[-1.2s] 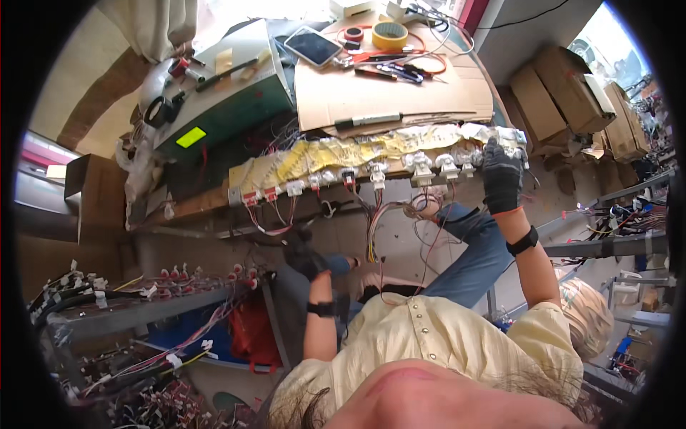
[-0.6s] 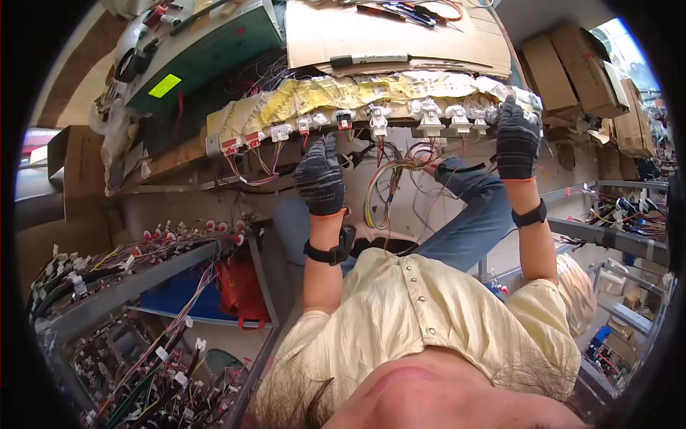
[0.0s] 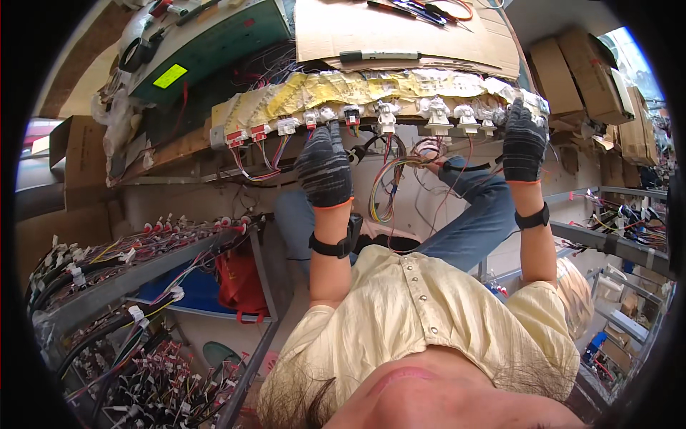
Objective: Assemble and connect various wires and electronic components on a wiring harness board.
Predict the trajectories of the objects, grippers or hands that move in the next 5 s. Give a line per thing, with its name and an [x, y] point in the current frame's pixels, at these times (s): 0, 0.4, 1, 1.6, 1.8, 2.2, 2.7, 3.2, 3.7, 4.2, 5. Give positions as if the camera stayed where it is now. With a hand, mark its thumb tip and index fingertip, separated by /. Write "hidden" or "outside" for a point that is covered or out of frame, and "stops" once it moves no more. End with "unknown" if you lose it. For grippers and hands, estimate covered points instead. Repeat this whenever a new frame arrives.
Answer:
white marker pen with black cap: [379, 56] [379, 56] [379, 56] [379, 56] [379, 56] [379, 56] [379, 56] [379, 56] [371, 59] [359, 121] [406, 107]
left hand: [331, 132]/[327, 136] [343, 146]/[325, 145] [285, 186]/[284, 187] [228, 192]/[230, 173] [221, 197]/[223, 178] [269, 153]/[282, 144] [266, 154]/[276, 149] [275, 158]/[275, 144] [346, 79]/[343, 53] [351, 161]/[345, 147] [345, 160]/[342, 143]
right hand: [516, 112]/[518, 101] [515, 115]/[517, 103] [526, 123]/[529, 99] [282, 153]/[276, 151] [287, 146]/[280, 147] [288, 147]/[281, 150] [283, 148]/[276, 151] [289, 162]/[283, 151] [378, 239]/[360, 237] [372, 109]/[382, 108] [370, 102]/[386, 103]

